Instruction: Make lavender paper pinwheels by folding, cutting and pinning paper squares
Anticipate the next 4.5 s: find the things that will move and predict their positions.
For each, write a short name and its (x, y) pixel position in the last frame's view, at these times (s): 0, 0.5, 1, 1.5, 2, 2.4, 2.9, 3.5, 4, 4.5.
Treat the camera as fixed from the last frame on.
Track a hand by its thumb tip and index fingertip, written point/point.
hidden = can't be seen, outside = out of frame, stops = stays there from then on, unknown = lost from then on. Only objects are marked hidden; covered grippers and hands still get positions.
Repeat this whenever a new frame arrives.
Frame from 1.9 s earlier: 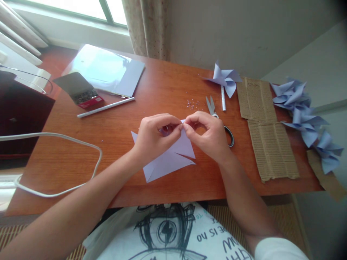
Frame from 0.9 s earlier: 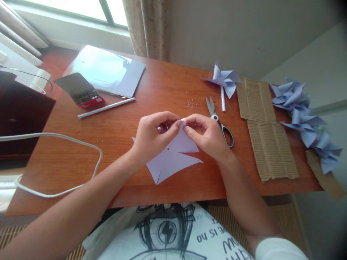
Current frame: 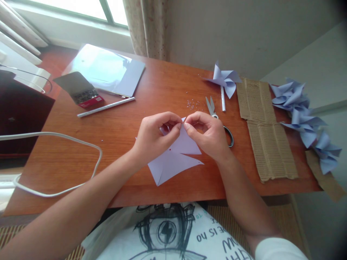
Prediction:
right hand: (185, 126)/(186, 127) (187, 124)/(186, 126) (187, 125)/(185, 127) (184, 125)/(184, 127) (186, 122)/(184, 124) (186, 123)/(184, 127) (184, 128)/(175, 122) (187, 124)/(178, 122) (185, 123)/(186, 123) (184, 125)/(186, 124)

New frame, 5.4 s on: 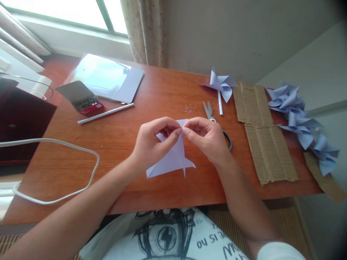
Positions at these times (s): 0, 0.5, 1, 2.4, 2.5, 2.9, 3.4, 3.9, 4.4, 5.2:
slit lavender paper square: (173, 153) (173, 152) (170, 148) (173, 141) stops
black and white scissors: (212, 120) (212, 124) (233, 101) (191, 126) stops
left hand: (181, 132)/(180, 134) (180, 132)/(180, 133) (178, 128)/(178, 130) (175, 125)/(179, 125) stops
right hand: (182, 130)/(184, 131) (214, 136)/(217, 125) (230, 133)/(228, 111) (190, 140)/(193, 123) stops

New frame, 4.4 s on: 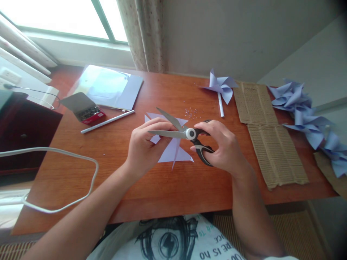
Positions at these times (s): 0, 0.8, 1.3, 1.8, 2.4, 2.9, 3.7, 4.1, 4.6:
slit lavender paper square: (172, 147) (172, 148) (170, 151) (169, 155) (169, 156) (166, 152) (165, 158) (167, 158) (173, 141)
black and white scissors: (191, 134) (191, 133) (202, 115) (218, 129) (219, 133) stops
left hand: (175, 133)/(179, 132) (174, 133)/(180, 133) (175, 130)/(175, 133) (175, 132)/(176, 135) (175, 133)/(175, 135) (171, 129)/(171, 131) (173, 132)/(174, 132) (173, 131)/(174, 131) (158, 116)/(150, 104)
right hand: (192, 147)/(193, 129) (194, 145)/(193, 129) (204, 133)/(204, 121) (219, 141)/(222, 137) (223, 147)/(227, 142) (174, 138)/(174, 132) (176, 133)/(174, 138) (182, 131)/(184, 135) (198, 121)/(200, 120)

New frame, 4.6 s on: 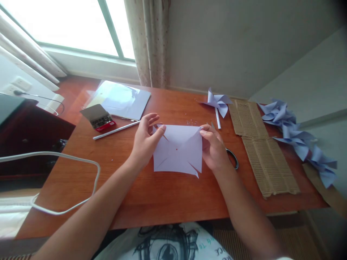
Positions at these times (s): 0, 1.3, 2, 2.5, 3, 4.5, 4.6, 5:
slit lavender paper square: (177, 149) (175, 170) (177, 164) (177, 164) (178, 159) (175, 164) stops
left hand: (166, 127)/(158, 116) (182, 149)/(183, 134) (179, 142)/(182, 137) (178, 142)/(182, 141) (179, 142)/(182, 138) (185, 140)/(183, 143) stops
right hand: (200, 132)/(201, 131) (182, 145)/(182, 144) (187, 139)/(188, 139) (188, 139)/(189, 138) (188, 139)/(189, 139) (186, 145)/(179, 145) (186, 145)/(179, 145) (184, 143)/(184, 143)

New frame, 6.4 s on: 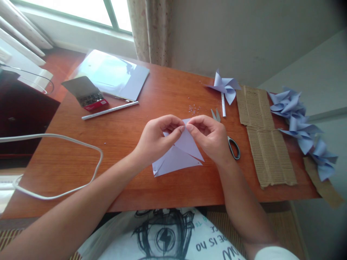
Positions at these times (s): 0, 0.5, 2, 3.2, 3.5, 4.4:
left hand: (186, 129)/(185, 130) (183, 130)/(185, 131) (181, 129)/(184, 131) (179, 128)/(181, 129) (178, 129)/(181, 130) (185, 127)/(183, 127)

